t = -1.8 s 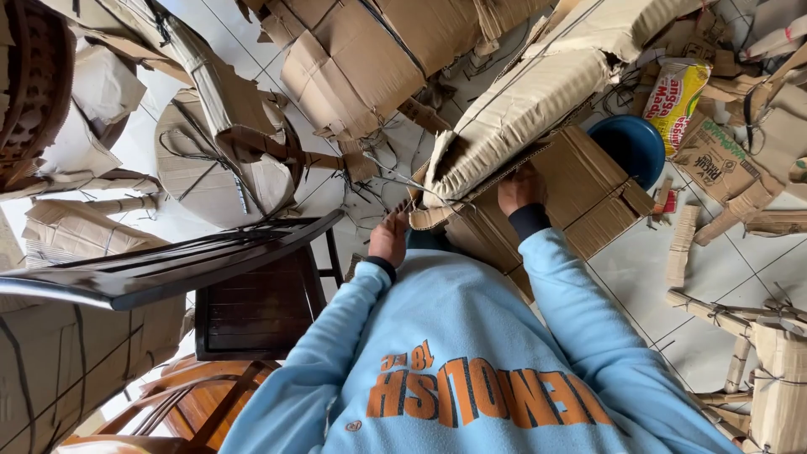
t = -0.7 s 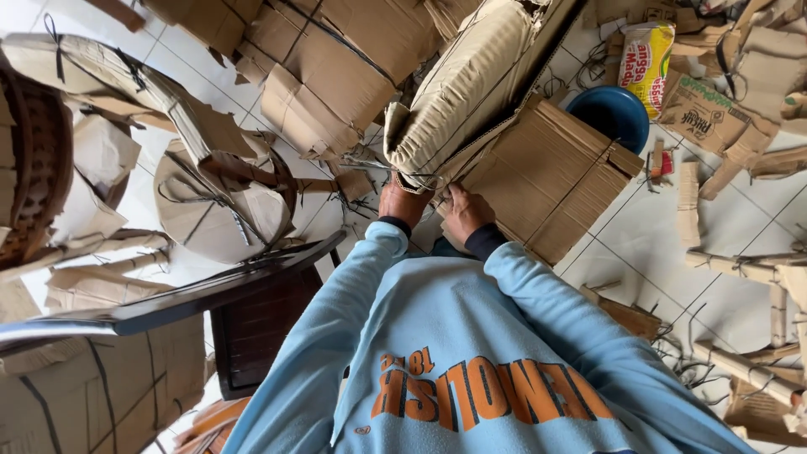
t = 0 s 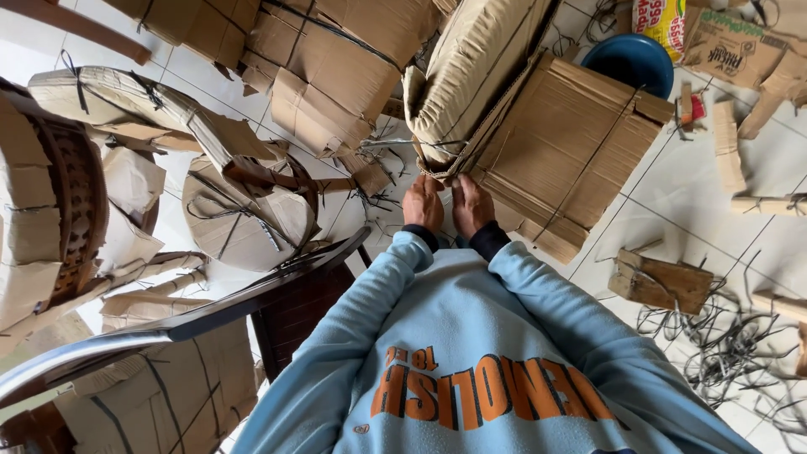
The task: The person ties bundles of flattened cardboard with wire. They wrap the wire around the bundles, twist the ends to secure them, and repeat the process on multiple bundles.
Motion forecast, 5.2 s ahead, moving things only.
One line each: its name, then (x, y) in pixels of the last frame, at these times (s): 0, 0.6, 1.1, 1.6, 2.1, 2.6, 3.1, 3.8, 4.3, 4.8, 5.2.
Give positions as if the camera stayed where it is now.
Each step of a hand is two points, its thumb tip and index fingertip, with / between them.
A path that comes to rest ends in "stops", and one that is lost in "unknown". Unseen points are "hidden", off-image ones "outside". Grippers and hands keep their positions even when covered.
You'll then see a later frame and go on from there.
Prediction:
grey tying string: (446, 179) (434, 201) (443, 196) (445, 187) (449, 179) (451, 180) (451, 185) (451, 180) (446, 191) (453, 194) (457, 195)
left hand: (432, 176)/(442, 188) (436, 175)/(451, 184) (435, 174)/(453, 176) (444, 173)/(447, 185) (440, 176)/(442, 188) (452, 173)/(459, 178) (450, 190)/(458, 191) (445, 183)/(446, 191) (446, 187)/(450, 198) stops
right hand: (455, 174)/(451, 174) (436, 226)/(426, 215) (420, 242)/(418, 247) (434, 248)/(430, 243) (467, 185)/(466, 186) (464, 177)/(462, 188) (462, 185)/(461, 190) (469, 184)/(465, 190) (454, 209)/(449, 211) (462, 200)/(457, 211) (464, 202)/(461, 211)

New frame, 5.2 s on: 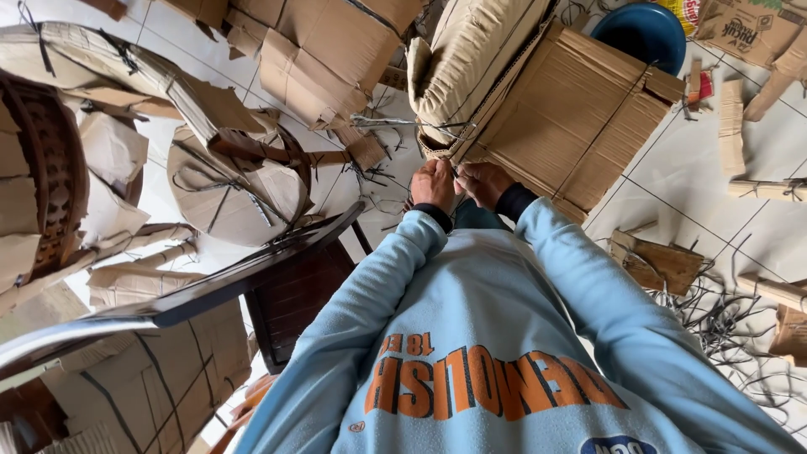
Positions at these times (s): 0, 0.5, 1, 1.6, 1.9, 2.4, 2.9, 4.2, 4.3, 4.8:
grey tying string: (454, 172) (453, 176) (456, 173) (452, 158) (456, 151) (454, 159) (458, 153) (449, 139) stops
left hand: (445, 160)/(450, 175) (442, 166)/(443, 167) (444, 160)/(445, 173) (449, 161)/(448, 167) (452, 164)/(448, 165) (457, 164)/(452, 162) (455, 165)/(452, 162) (428, 154)/(433, 158) (429, 156)/(435, 161) (437, 149)/(428, 163)
right hand: (461, 180)/(458, 189) (463, 186)/(456, 190) (467, 177)/(459, 181) (462, 155)/(456, 157) (482, 145)/(473, 141) (464, 159)/(464, 156) (465, 162)/(466, 160) (490, 95)/(483, 111) (493, 101)/(488, 121) (445, 147)/(454, 150)

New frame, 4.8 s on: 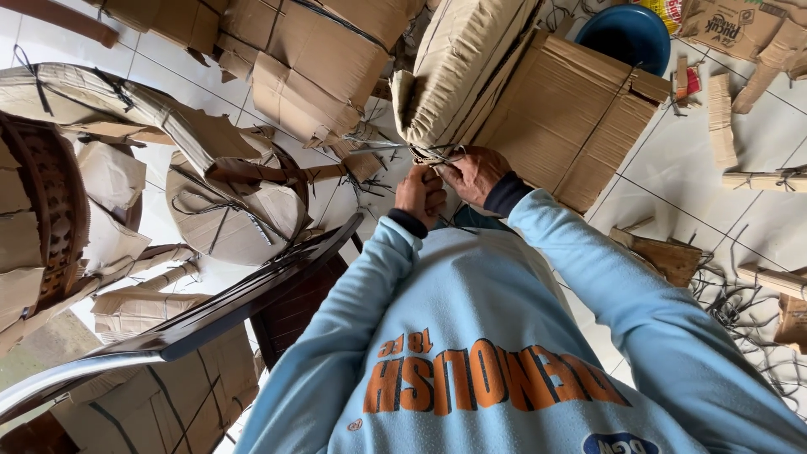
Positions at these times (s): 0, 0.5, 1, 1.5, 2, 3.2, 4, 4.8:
left hand: (431, 168)/(423, 182) (428, 170)/(417, 185) (432, 173)/(440, 171) (434, 168)/(440, 168) (437, 159)/(425, 178) (434, 172)/(434, 171) stops
right hand: (439, 166)/(448, 168) (469, 153)/(486, 159) (469, 156)/(487, 174) (489, 123)/(490, 145) (472, 103)/(488, 121) (459, 184)/(447, 175) (456, 177)/(439, 165) (452, 175)/(435, 162)

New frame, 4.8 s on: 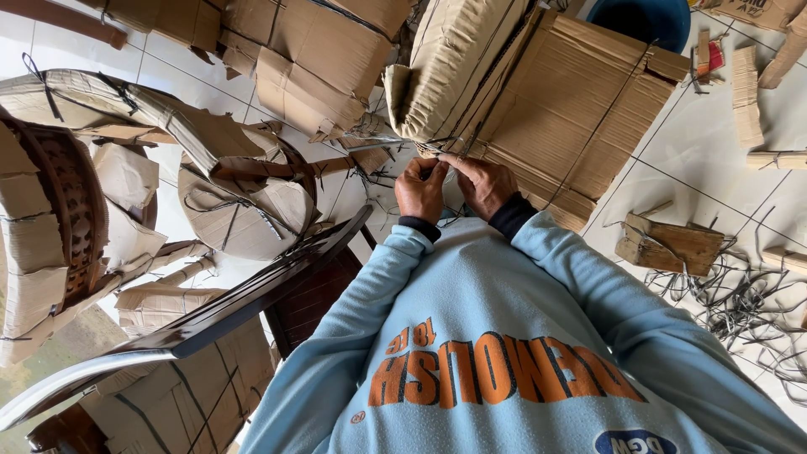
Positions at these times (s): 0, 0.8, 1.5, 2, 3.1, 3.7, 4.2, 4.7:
right hand: (455, 166)/(438, 154) (450, 172)/(435, 158) (446, 162)/(444, 163) (461, 161)/(451, 156) (439, 156)/(446, 154) (443, 154)/(449, 154) (444, 153)/(451, 155) (449, 158)/(448, 163)

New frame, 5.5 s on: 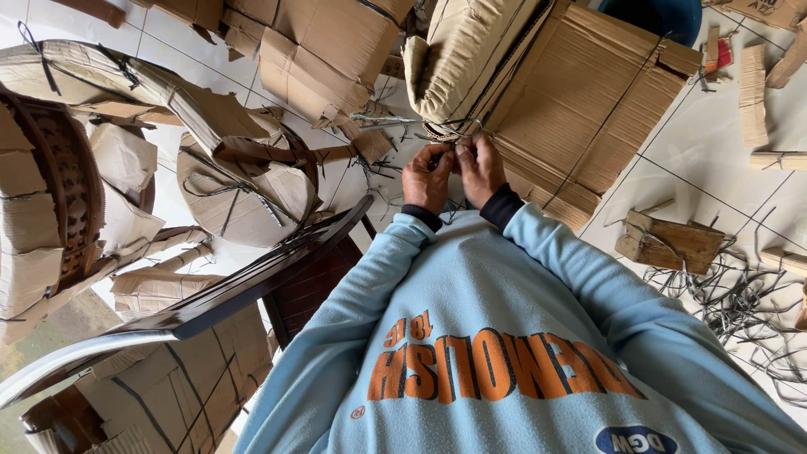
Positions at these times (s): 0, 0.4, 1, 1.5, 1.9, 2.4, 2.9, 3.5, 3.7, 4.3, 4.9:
grey tying string: (458, 135) (457, 135) (458, 133) (457, 136) (462, 139) (461, 142) (453, 153) stops
left hand: (452, 151)/(452, 147) (452, 152)/(451, 146) (453, 153)/(453, 149) (446, 158)/(449, 154) (444, 160)/(447, 157) (442, 173)/(442, 169) (428, 195)/(427, 193) (380, 218)/(368, 213) (376, 243)/(379, 233) (414, 253)/(414, 244) (509, 253)/(503, 246)
right hand: (455, 144)/(456, 148) (460, 146)/(458, 150) (463, 140)/(466, 146) (471, 140)/(467, 146) (471, 136)/(474, 139) (490, 127)/(487, 131) (425, 193)/(420, 177) (434, 214)/(431, 213) (445, 223)/(441, 222) (513, 246)/(509, 244) (591, 294)/(586, 289)

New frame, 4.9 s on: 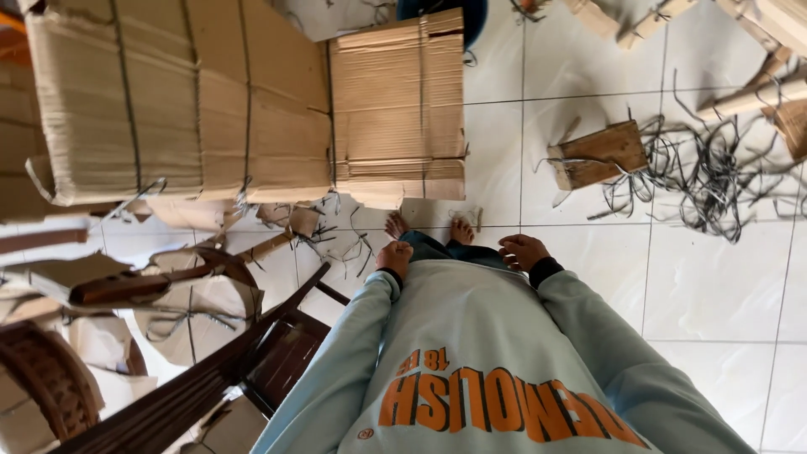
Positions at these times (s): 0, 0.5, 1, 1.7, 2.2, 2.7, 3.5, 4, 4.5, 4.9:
grey tying string: hidden hidden hidden (597, 172) (563, 164) (464, 162) (385, 104) (326, 180) (272, 160) (229, 165)
left hand: (412, 249)/(408, 246) (404, 235)/(402, 232) (450, 255)/(425, 255) (482, 245)/(455, 248) (478, 249)/(464, 234) (427, 185)/(449, 199) (334, 183)/(342, 190) (258, 232)/(265, 229) (203, 236)/(208, 212) (206, 290)/(218, 293)
right hand: (502, 244)/(499, 243) (524, 256)/(522, 254) (575, 246)/(577, 245) (615, 178)/(626, 171) (554, 189)/(561, 176) (495, 145)/(500, 160) (461, 34)/outside (394, 153)/(358, 156) (327, 89)/(346, 87) (269, 79)/(259, 94)

